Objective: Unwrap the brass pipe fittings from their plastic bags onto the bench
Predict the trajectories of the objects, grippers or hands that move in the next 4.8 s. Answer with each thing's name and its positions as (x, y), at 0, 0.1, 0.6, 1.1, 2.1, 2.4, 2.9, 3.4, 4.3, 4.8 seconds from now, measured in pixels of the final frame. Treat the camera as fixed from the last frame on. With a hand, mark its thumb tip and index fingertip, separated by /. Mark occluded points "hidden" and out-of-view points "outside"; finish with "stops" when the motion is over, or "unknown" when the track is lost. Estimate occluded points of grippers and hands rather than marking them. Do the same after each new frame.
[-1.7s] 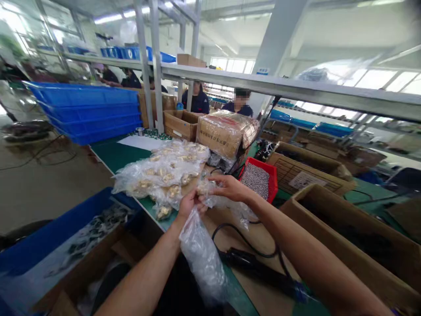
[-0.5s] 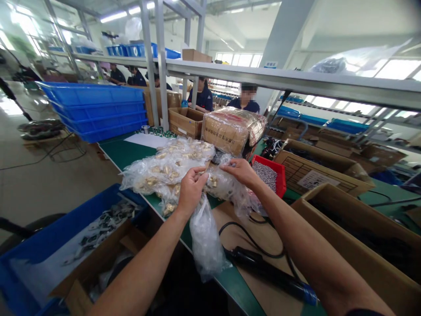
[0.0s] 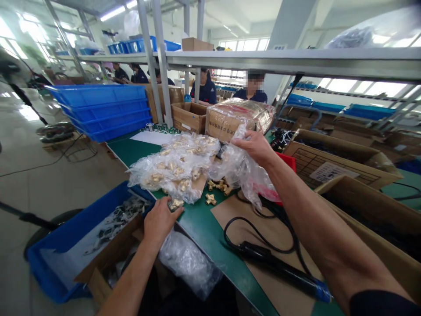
clear bag stuffed with empty wrappers: (187, 261) (189, 259) (173, 235) (186, 248) (196, 263) (187, 263) (165, 228) (144, 233) (135, 286) (175, 277)
bunch of crumpled clear plastic bags: (242, 169) (237, 176) (254, 166) (233, 196) (238, 173) (244, 158) (243, 165) (190, 202) (173, 214) (207, 244)
brass fitting in a clear wrapper: (175, 205) (175, 203) (175, 202) (186, 187) hidden hidden hidden hidden hidden hidden
brass fitting in a clear wrapper: hidden hidden hidden hidden hidden hidden (144, 200) (142, 196) (120, 223) (162, 211)
left hand: (181, 206)/(170, 200) (181, 206)/(171, 200) (182, 202)/(175, 202) (181, 183)/(187, 192) (209, 206)/(206, 211) (200, 212)/(197, 218) (170, 198)/(164, 202) (165, 204)/(160, 206) (135, 218)/(157, 218) (177, 202)/(186, 200)
right hand: (230, 143)/(231, 143) (226, 149)/(229, 148) (251, 139)/(250, 132) (211, 188)/(219, 184) (237, 153)/(239, 156) (244, 130)/(246, 133) (248, 140)/(250, 140) (156, 195)/(167, 186) (144, 185)/(152, 187) (215, 290)/(207, 280)

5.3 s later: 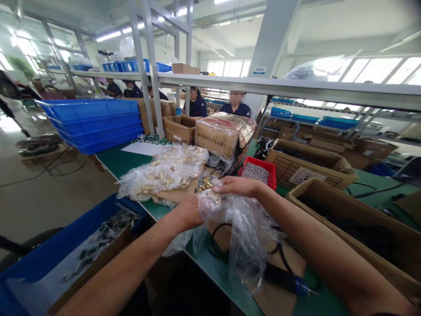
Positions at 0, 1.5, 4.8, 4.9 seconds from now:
clear bag stuffed with empty wrappers: (179, 242) (177, 237) outside outside
bunch of crumpled clear plastic bags: (243, 230) (185, 171) (163, 281) (159, 289)
left hand: (212, 211)/(219, 207) (189, 185)/(186, 181) outside/(124, 294) outside
right hand: (212, 192)/(211, 197) (196, 158)/(201, 161) (159, 269)/(163, 270) (159, 278)/(161, 280)

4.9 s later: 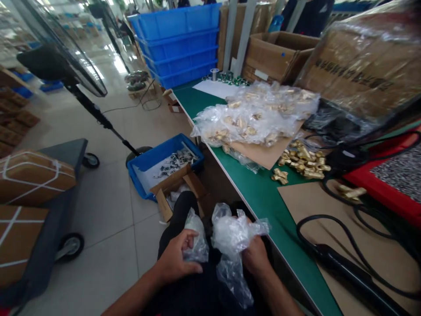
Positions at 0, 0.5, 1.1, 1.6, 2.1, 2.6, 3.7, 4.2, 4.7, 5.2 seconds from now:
clear bag stuffed with empty wrappers: (196, 237) (187, 225) (196, 221) (200, 220) (197, 219) (197, 217) (204, 215) (202, 217) (200, 229) (197, 226)
bunch of crumpled clear plastic bags: (232, 239) (232, 245) (210, 245) (219, 251) (212, 253) (210, 249) (215, 245) hidden hidden hidden
left hand: (201, 268)/(197, 237) (181, 239)/(188, 234) (197, 220)/(199, 222) (211, 233)/(211, 232) (198, 229)/(196, 230) (204, 237)/(202, 235) (212, 243)/(207, 238) unknown
right hand: (233, 230)/(233, 231) (231, 228)/(226, 225) (206, 234)/(207, 237) (217, 228)/(216, 225) (203, 236)/(201, 233) (206, 233)/(206, 230) (215, 228)/(214, 223) (210, 233)/(206, 216) (205, 231)/(202, 225) (200, 232)/(198, 216)

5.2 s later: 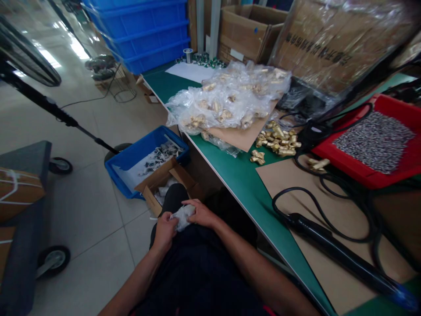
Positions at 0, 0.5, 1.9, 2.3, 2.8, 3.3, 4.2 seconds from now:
pile of bagged brass fittings: (228, 98) (228, 98) (228, 98) (238, 90) (230, 92) (236, 89) (234, 92)
left hand: (181, 218)/(175, 219) (192, 220)/(188, 222) (160, 168)/(158, 164) (249, 97)/(251, 78) (200, 87)/(192, 90) (218, 75)/(210, 82) (320, 101)/(321, 99)
right hand: (187, 221)/(183, 207) (193, 206)/(191, 205) (188, 224)/(184, 202) (283, 108)/(289, 72) (252, 119)/(267, 74) (272, 98)/(270, 86) (312, 107)/(325, 81)

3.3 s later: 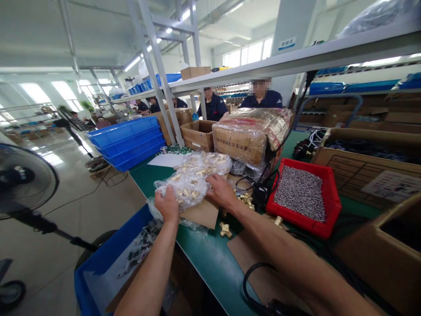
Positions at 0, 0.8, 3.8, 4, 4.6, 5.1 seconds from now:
pile of bagged brass fittings: (192, 178) (190, 181) (200, 181) stops
small clear plastic fitting bags: hidden (233, 184) hidden outside (165, 257) (250, 214)
left hand: (168, 186)/(167, 188) (236, 188)/(236, 187) unknown
right hand: (209, 189)/(205, 182) (235, 191)/(235, 174) (184, 219)/(181, 213) (187, 232)/(181, 222) (213, 211)/(190, 239) (249, 202)/(249, 190)

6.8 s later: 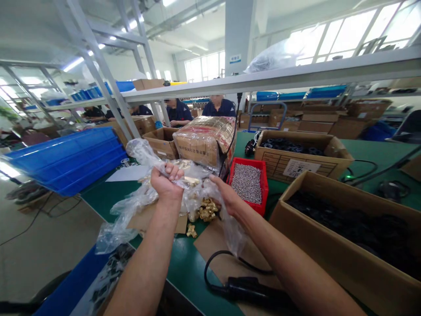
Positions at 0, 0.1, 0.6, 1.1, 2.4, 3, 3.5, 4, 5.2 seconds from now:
small clear plastic fitting bags: (220, 221) (223, 227) (228, 212) (207, 219) (218, 177) (206, 210) (222, 196) (237, 184) (230, 178)
brass fitting in a clear wrapper: (164, 169) (166, 173) (206, 195) hidden hidden hidden hidden hidden hidden
brass fitting in a clear wrapper: hidden hidden hidden hidden (182, 181) (172, 158) (205, 181) hidden hidden
left hand: (163, 163)/(166, 170) (167, 165)/(171, 171) (185, 199)/(188, 198) (190, 219)/(204, 207) (187, 178)/(185, 178) (168, 155)/(172, 165) (177, 189)/(178, 177) (171, 206)/(176, 200) (203, 165)/(202, 169)

